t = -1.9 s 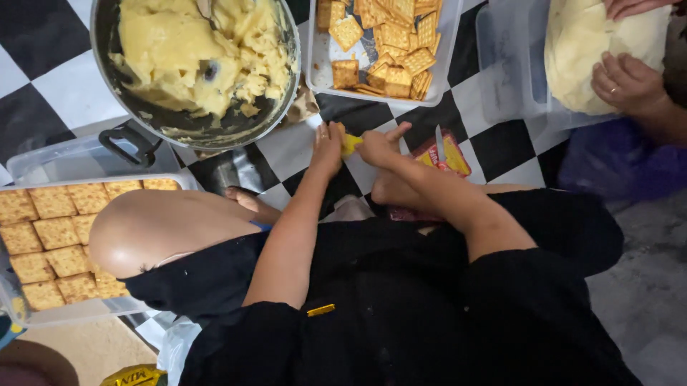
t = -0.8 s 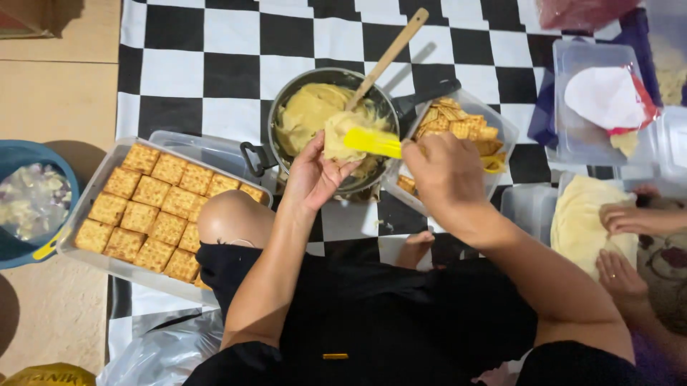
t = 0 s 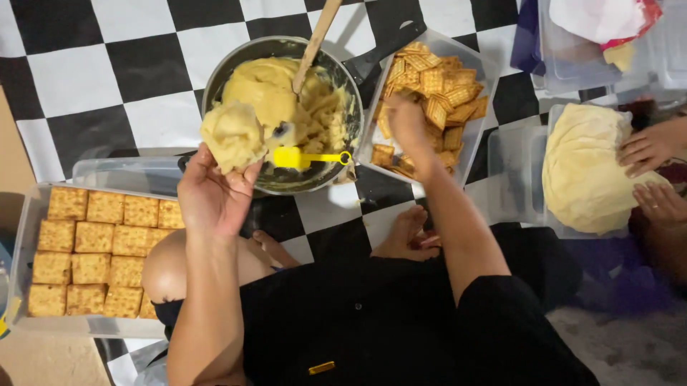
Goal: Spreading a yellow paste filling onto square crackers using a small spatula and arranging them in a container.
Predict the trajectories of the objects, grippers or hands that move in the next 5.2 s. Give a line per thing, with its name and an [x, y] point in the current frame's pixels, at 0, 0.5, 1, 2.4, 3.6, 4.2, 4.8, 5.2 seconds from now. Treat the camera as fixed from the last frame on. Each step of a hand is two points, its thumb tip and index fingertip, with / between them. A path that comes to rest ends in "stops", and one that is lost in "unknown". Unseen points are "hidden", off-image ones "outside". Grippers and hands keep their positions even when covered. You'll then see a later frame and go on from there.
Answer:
small yellow spatula: [303, 158] [303, 158] [303, 158] hidden hidden [281, 159] [291, 136] [301, 150]
square cracker with yellow paste: [233, 136] [236, 137] [252, 131] [262, 153] [276, 169] [225, 155] [231, 157] [254, 150]
square cracker: hidden hidden hidden [267, 155] [277, 177] [224, 157] [234, 156] [258, 155]
left hand: [199, 146]/[219, 129] [203, 146]/[221, 129] [220, 139]/[237, 126] [278, 177]/[251, 142] [283, 194]/[266, 165] [241, 157]/[230, 152] [252, 157]/[235, 152] [270, 158]/[249, 146]
right hand: [381, 116]/[381, 111] [371, 116]/[372, 114] [381, 124]/[388, 117] [281, 163]/[296, 141] [284, 197]/[289, 160] [298, 152]/[304, 144] [302, 151]/[309, 140] [320, 152]/[323, 154]

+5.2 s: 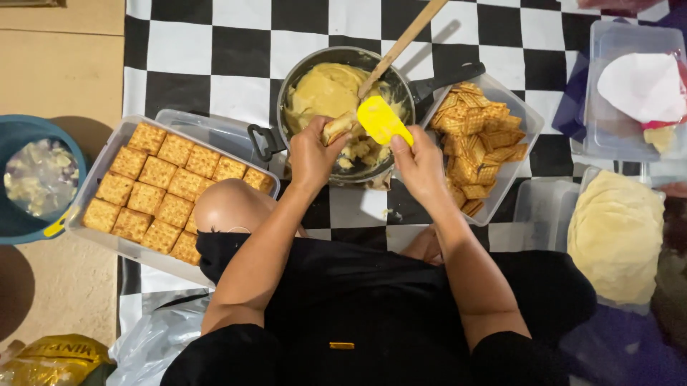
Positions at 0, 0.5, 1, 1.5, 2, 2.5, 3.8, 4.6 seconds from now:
small yellow spatula: [386, 124] [367, 135] [377, 131] [388, 128] [373, 131] [372, 134] [369, 135] [410, 162]
square cracker with yellow paste: [338, 128] [335, 138] [341, 136] [347, 134] [340, 137] [338, 138] [336, 140] [334, 143]
square cracker: [340, 132] [342, 135] [343, 139] [349, 138] hidden hidden hidden [332, 143]
left hand: [349, 137]/[335, 124] [345, 145]/[338, 125] [353, 144]/[345, 126] [354, 146]/[347, 131] [352, 155]/[340, 129] [348, 147]/[339, 131] [352, 142]/[349, 128] [351, 145]/[328, 135]
right hand: [394, 138]/[393, 143] [373, 145]/[387, 150] [384, 143]/[398, 150] [394, 139]/[404, 146] [378, 141]/[389, 147] [378, 145]/[389, 149] [378, 144]/[394, 149] [415, 160]/[424, 166]

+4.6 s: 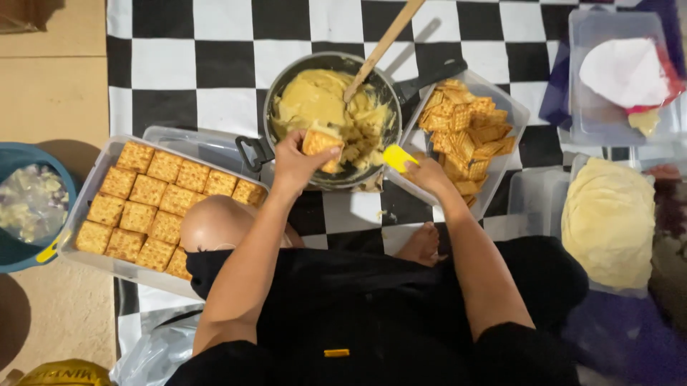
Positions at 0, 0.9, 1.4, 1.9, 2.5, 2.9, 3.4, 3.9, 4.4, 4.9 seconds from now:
small yellow spatula: [403, 161] [365, 139] [369, 137] [402, 151] [356, 145] [387, 140] [405, 145] [363, 140] [365, 142] [391, 149]
square cracker: [321, 148] [332, 148] [336, 148] [333, 145] [336, 146] [337, 147] [333, 149] [332, 150] [333, 151] [322, 148]
left hand: [340, 149]/[317, 139] [345, 152]/[334, 140] [348, 151]/[337, 138] [342, 151]/[331, 139] [344, 149]/[335, 135] [347, 148]/[333, 137] [344, 156]/[324, 134] [343, 155]/[336, 138] [347, 153]/[339, 137] [334, 139]/[322, 135]
right hand: [407, 159]/[417, 165] [371, 147]/[386, 158] [377, 144]/[391, 155] [403, 158]/[412, 164] [364, 151]/[379, 157] [390, 145]/[400, 153] [408, 150]/[419, 158] [370, 145]/[384, 156] [370, 148]/[384, 159] [396, 154]/[401, 164]

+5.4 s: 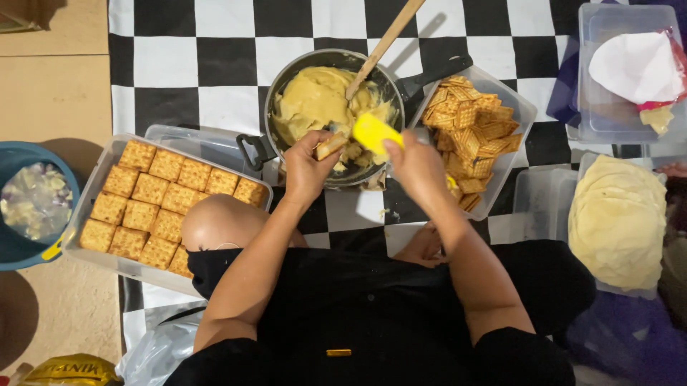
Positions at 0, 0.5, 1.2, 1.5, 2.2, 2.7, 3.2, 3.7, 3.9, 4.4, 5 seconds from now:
small yellow spatula: [380, 135] [368, 140] [408, 150] [370, 135] [384, 134] [413, 154] [359, 146] [398, 139] [403, 147] [360, 144] [405, 148]
left hand: [341, 152]/[333, 138] [342, 153]/[335, 137] [346, 160]/[325, 135] [342, 154]/[333, 139] [349, 153]/[337, 136] [341, 150]/[328, 136] [340, 154]/[334, 137] [339, 144]/[324, 130] [341, 150]/[318, 127] [337, 153]/[331, 135] [333, 147]/[325, 133]
right hand: [383, 142]/[399, 151] [373, 146]/[388, 155] [410, 153]/[423, 162] [376, 141]/[389, 152] [389, 138]/[400, 148] [418, 156]/[427, 167] [367, 153]/[384, 160] [402, 142]/[409, 155] [408, 152]/[415, 165] [368, 149]/[385, 157] [407, 151]/[413, 167]

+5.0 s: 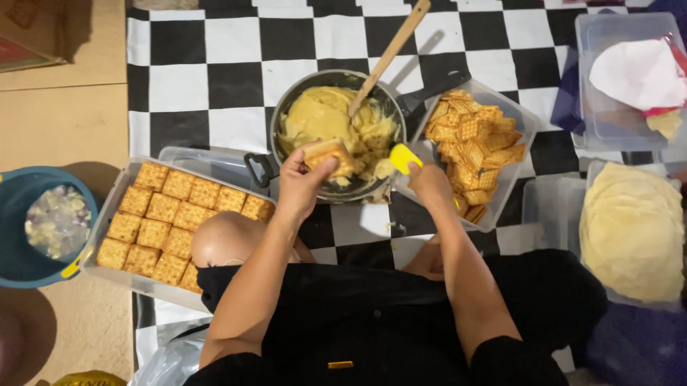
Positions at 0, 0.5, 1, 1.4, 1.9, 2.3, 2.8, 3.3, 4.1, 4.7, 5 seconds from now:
small yellow spatula: [408, 161] [399, 147] [387, 148] [385, 142] [381, 149] [402, 163] [424, 168] [387, 172] [379, 223] [376, 225] [401, 232]
square cracker with yellow paste: [327, 157] [331, 158] [342, 159] [97, 232] [190, 221] [142, 181] [146, 175] [140, 187] stops
square cracker: [327, 160] [332, 159] [344, 162] [98, 232] [190, 221] [142, 180] [146, 174] [139, 187] stops
left hand: [335, 161]/[327, 149] [319, 152]/[327, 153] [348, 168]/[336, 149] [119, 232]/[100, 232] [184, 220]/[182, 225] [141, 184]/[145, 189] [138, 181]/[135, 185] [256, 159]/[238, 131] [290, 168]/[279, 148] [341, 194]/[340, 180] [378, 243]/[385, 214]
right hand: [410, 164]/[417, 179] [385, 150]/[390, 153] [376, 163]/[384, 156] [384, 152]/[389, 149] [382, 157]/[389, 157] [405, 172]/[413, 172] [427, 180]/[434, 181] [401, 190]/[404, 179] [389, 239]/[392, 229] [380, 221]/[385, 213] [402, 222]/[397, 215]

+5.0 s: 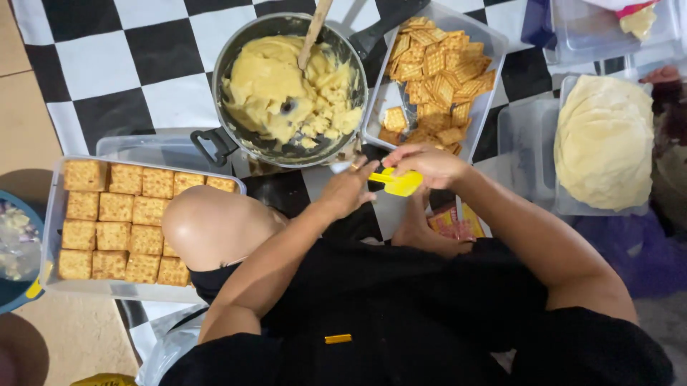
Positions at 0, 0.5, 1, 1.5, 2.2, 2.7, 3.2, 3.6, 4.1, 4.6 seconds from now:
small yellow spatula: [394, 180] [317, 151] [321, 150] stops
left hand: [370, 194]/[373, 162] [326, 141]/[343, 164] [289, 131]/[282, 123] [291, 136]/[281, 127] [199, 106]/[193, 96] [208, 106]/[205, 99] [212, 107]/[210, 100] [218, 111]/[217, 103] [221, 112]/[219, 103] [232, 113]/[231, 103]
right hand: [393, 168]/[386, 161] [393, 111]/[375, 126] [364, 139]/[361, 143] [336, 185]/[333, 173] [388, 200]/[378, 179] [382, 206]/[371, 184] [380, 201]/[366, 197] [353, 169]/[352, 156] [367, 186]/[365, 182] [398, 192]/[399, 181]

